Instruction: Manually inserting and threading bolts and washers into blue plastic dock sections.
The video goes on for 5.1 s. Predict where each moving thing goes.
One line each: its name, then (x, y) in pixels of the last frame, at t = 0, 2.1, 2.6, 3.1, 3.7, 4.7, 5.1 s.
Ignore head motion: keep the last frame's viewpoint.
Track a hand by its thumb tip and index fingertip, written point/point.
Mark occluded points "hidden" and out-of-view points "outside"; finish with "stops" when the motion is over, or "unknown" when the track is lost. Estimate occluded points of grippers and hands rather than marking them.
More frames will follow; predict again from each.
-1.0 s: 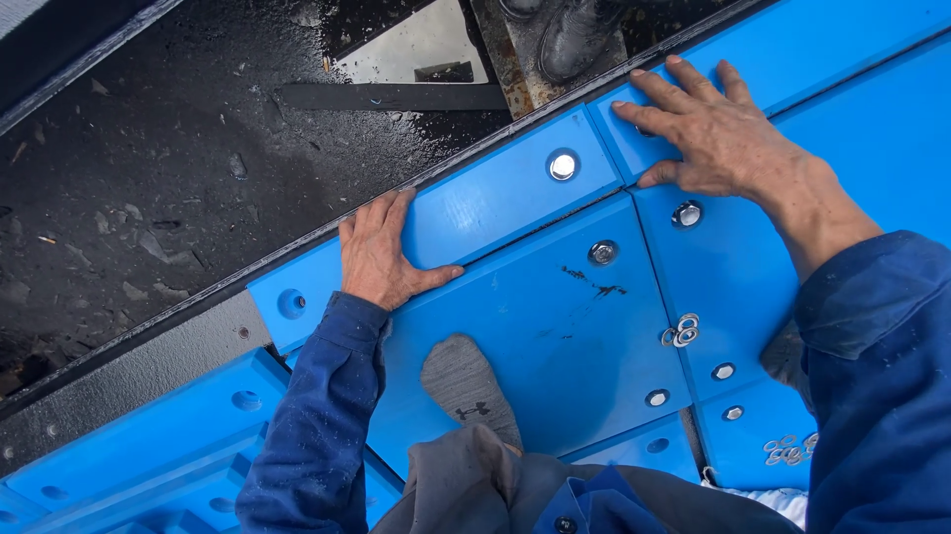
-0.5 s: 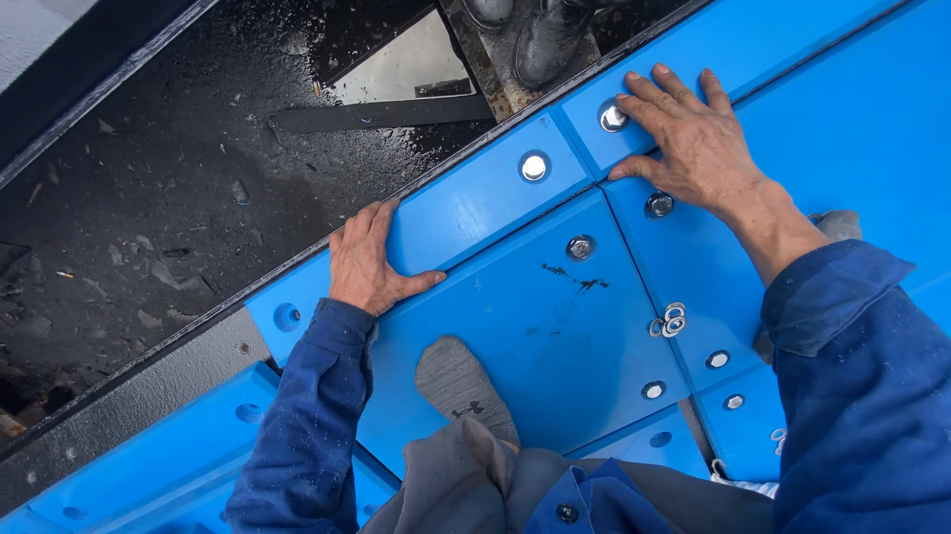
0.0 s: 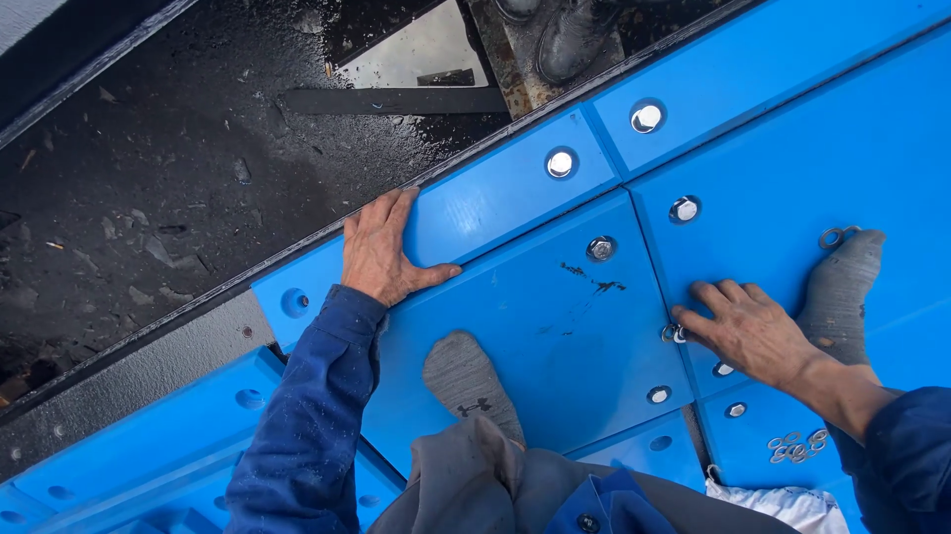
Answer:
silver flat washer: (669, 335) hidden (561, 236) (484, 255) (751, 427) hidden hidden
silver hex bolt: hidden hidden hidden hidden hidden (480, 341) (427, 337)
left hand: (456, 276)/(412, 188) (263, 277)/(270, 276) (233, 339)/(227, 318) (345, 369)/(323, 387) (354, 369)/(324, 365) (473, 384)/(476, 352) (442, 338)/(427, 332)

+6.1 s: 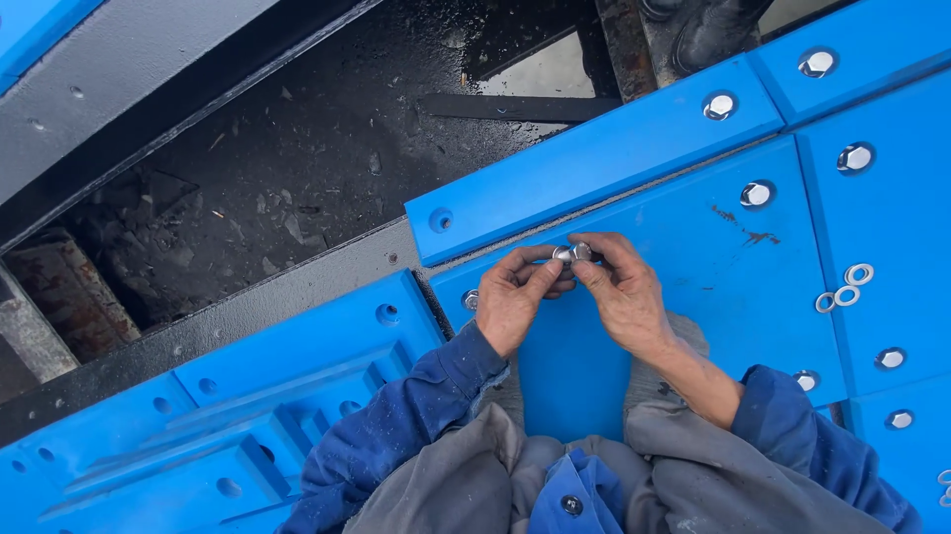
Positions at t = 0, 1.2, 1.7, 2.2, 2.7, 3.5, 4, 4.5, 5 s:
long blue plastic strip: (590, 163) (590, 163) (575, 168) (558, 168) stops
silver flat washer: (562, 255) (553, 273) (575, 264) (434, 218) hidden hidden hidden hidden hidden
silver hex bolt: (578, 252) (559, 272) (577, 262) (435, 216) (420, 225) stops
left hand: (553, 267)/(557, 251) (542, 270)/(548, 262) (462, 253)/(432, 201) (449, 273)/(413, 198) (445, 267)/(412, 197) stops
right hand: (575, 266)/(573, 240) (555, 286)/(555, 261) (580, 273)/(577, 246) (440, 224)/(439, 204) (428, 233)/(419, 225) (429, 233)/(437, 220) (431, 233)/(435, 219) (427, 236)/(434, 219) (424, 238)/(434, 216)

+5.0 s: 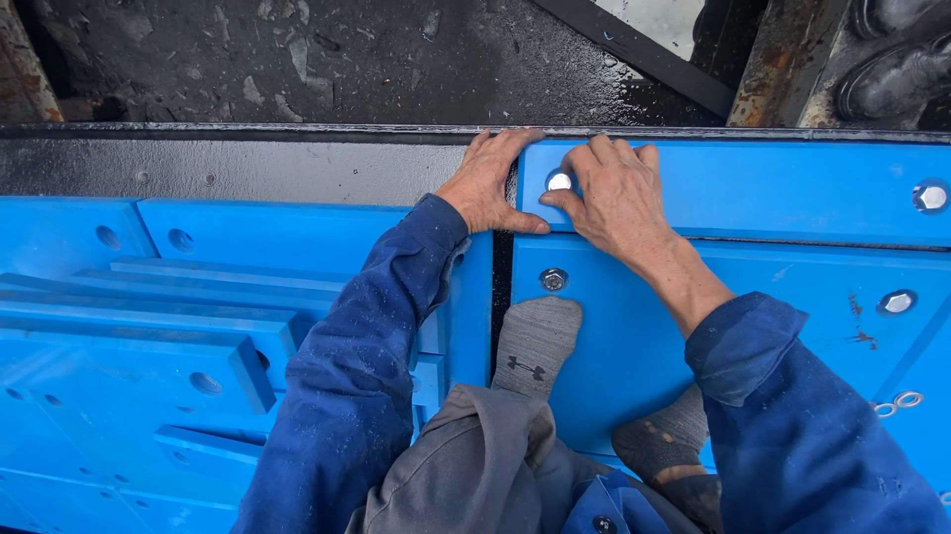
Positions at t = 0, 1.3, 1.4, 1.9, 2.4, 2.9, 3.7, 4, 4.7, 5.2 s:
left hand: (545, 236)/(542, 134) (543, 234)/(541, 131) (543, 234)/(542, 130) (543, 237)/(541, 133) (544, 239)/(538, 131) (532, 242)/(531, 125) (534, 242)/(529, 126) (534, 242)/(528, 125) (542, 238)/(538, 126) (438, 232)/(389, 149)
right hand: (548, 198)/(571, 176) (557, 195)/(564, 174) (556, 196)/(566, 178) (546, 196)/(573, 182) (555, 197)/(564, 179) (553, 198)/(567, 180) (559, 193)/(573, 181) (548, 192)/(575, 184) (564, 189)/(575, 176) (600, 190)/(616, 164)

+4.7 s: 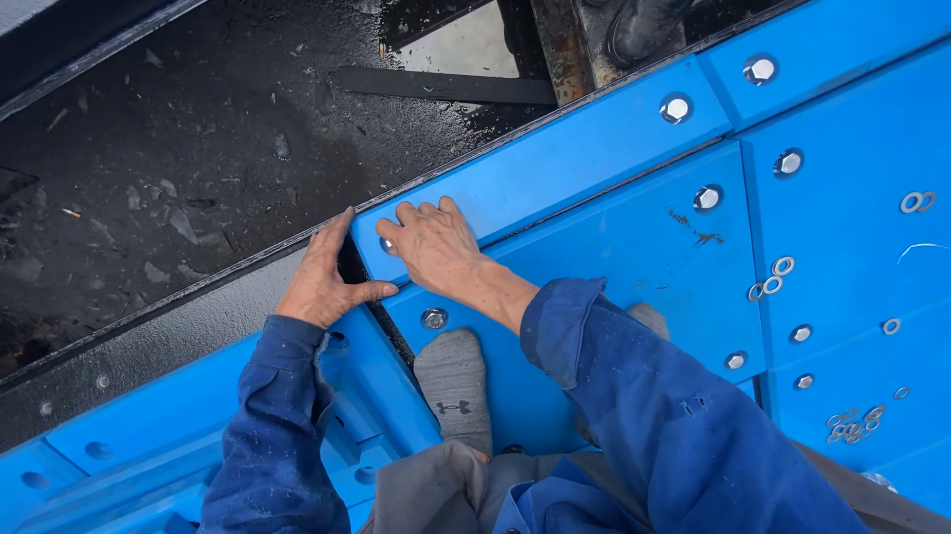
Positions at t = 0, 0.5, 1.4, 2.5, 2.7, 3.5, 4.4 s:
short blue plastic strip: hidden hidden outside (170, 339) (179, 327) (181, 308) (214, 313)
left hand: (397, 296)/(349, 210) (286, 344)/(207, 299) (195, 512)/outside (244, 360)/(204, 269) (260, 322)/(220, 269) (234, 268)/(211, 257) (243, 266)/(222, 265)
right hand: (391, 249)/(396, 235) (418, 237)/(423, 209) outside/(187, 529) (326, 317)/(283, 229) (331, 305)/(294, 231) (305, 272)/(294, 213) (331, 273)/(319, 215)

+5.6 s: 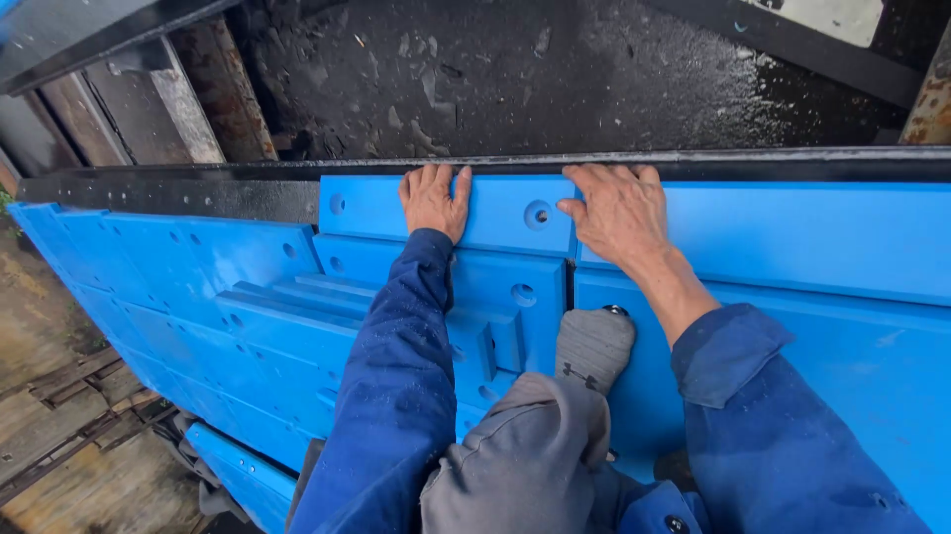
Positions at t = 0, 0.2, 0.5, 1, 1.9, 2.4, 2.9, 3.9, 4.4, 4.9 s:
short blue plastic strip: (443, 209) (442, 205) (444, 228) (435, 222) (438, 225) hidden hidden (474, 207) hidden hidden
handful of silver hex bolts: hidden hidden hidden hidden hidden outside outside (851, 531) (836, 470) (836, 470)
silver flat washer: hidden hidden hidden hidden hidden outside outside (882, 515) stops
right hand: (560, 205)/(566, 172) (562, 202)/(567, 172) (563, 215)/(570, 189) (559, 228)/(574, 187) outside outside outside (865, 533)/outside outside outside

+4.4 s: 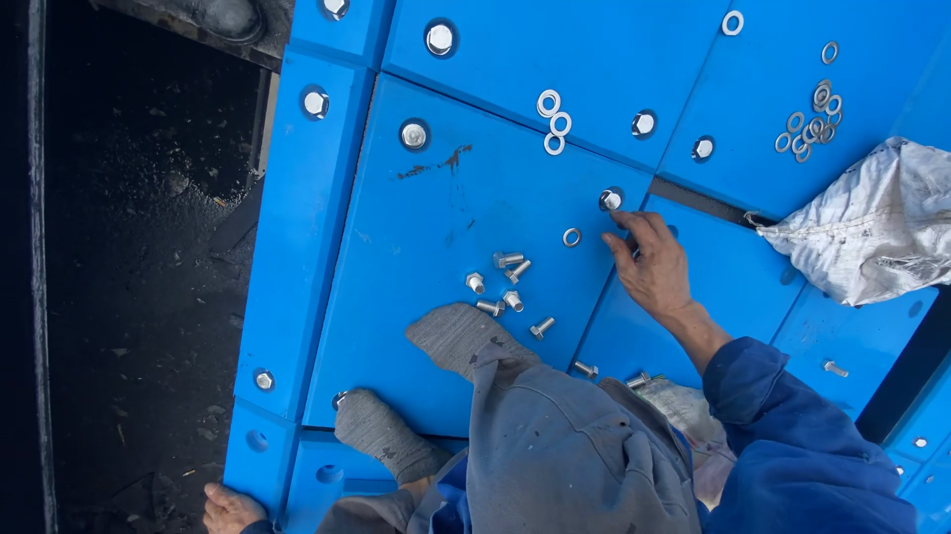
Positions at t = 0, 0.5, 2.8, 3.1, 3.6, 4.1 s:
silver flat washer: (554, 144) (554, 144) (299, 281) (231, 463) (243, 449) (243, 449)
right hand: (613, 235)/(621, 215) (576, 156)/(583, 118) (288, 324)/(288, 317) (209, 503)/(197, 504) (197, 477)/(185, 478) (432, 325)/(432, 295)

